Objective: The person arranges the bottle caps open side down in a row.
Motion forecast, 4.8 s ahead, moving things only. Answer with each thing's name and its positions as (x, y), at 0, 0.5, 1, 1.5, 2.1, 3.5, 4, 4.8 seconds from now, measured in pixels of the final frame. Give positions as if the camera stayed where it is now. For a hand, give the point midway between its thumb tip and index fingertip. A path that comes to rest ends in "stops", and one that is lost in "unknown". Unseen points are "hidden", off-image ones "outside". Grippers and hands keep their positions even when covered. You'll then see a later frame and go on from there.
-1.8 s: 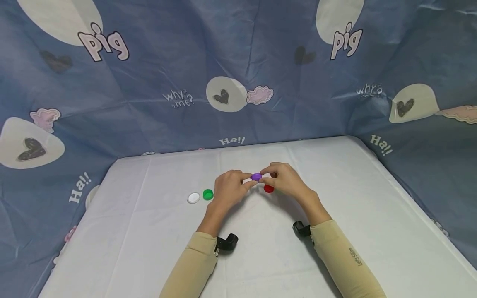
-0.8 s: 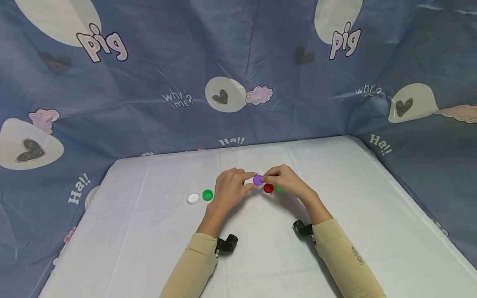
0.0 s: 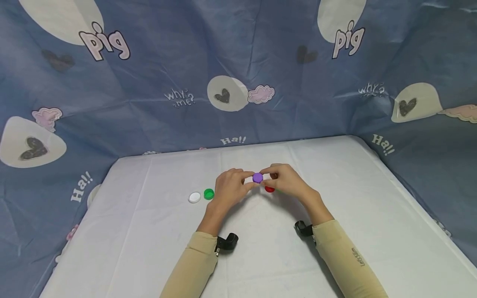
purple bottle cap: (258, 178) (257, 178) (257, 181) (259, 184) (259, 187) (255, 189) stops
left hand: (253, 179) (253, 180) (253, 183) (253, 186) (253, 188) (239, 189) (237, 190) (239, 186)
right hand: (255, 180) (255, 180) (256, 182) (256, 186) (256, 189) (244, 189) (242, 190) (242, 185)

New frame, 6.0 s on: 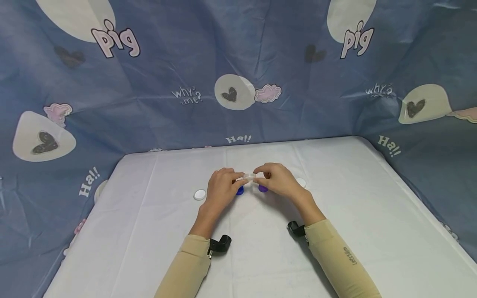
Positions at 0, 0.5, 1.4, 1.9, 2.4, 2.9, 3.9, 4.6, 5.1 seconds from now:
white bottle cap: (250, 177) (251, 178) (252, 179) (251, 176) (250, 178) (250, 180) (250, 186) stops
left hand: (242, 178) (244, 181) (246, 179) (244, 178) (243, 179) (243, 182) (244, 186) stops

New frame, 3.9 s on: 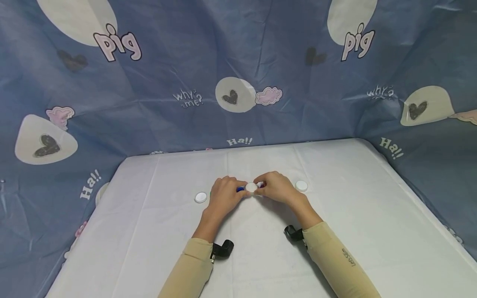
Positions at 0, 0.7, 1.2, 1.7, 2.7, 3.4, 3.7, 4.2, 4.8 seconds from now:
left hand: (245, 189) (245, 190) (245, 189) (245, 190) (233, 192) (234, 191) (233, 189) stops
right hand: (249, 188) (249, 189) (250, 189) (248, 188) (237, 191) (237, 190) (236, 187) stops

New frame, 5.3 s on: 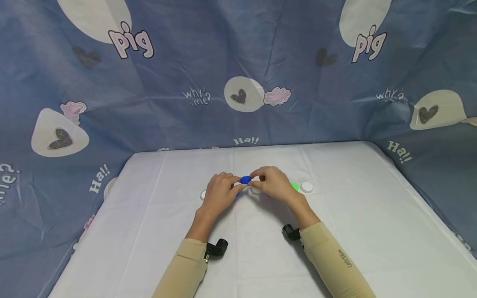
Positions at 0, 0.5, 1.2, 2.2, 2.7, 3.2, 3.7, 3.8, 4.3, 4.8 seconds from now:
dark blue bottle cap: (245, 180) (247, 182) (246, 182) (245, 182) (245, 183) (245, 185) (244, 188) stops

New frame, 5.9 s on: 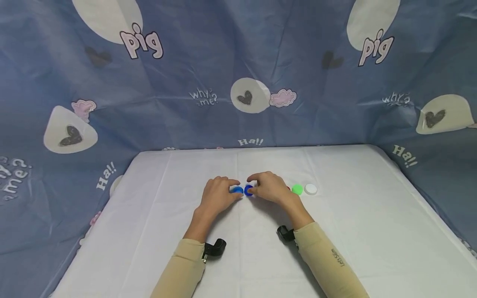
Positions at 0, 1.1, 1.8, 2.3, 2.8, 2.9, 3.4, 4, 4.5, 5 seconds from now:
right hand: (243, 186) (234, 192) (233, 191) (234, 188) stops

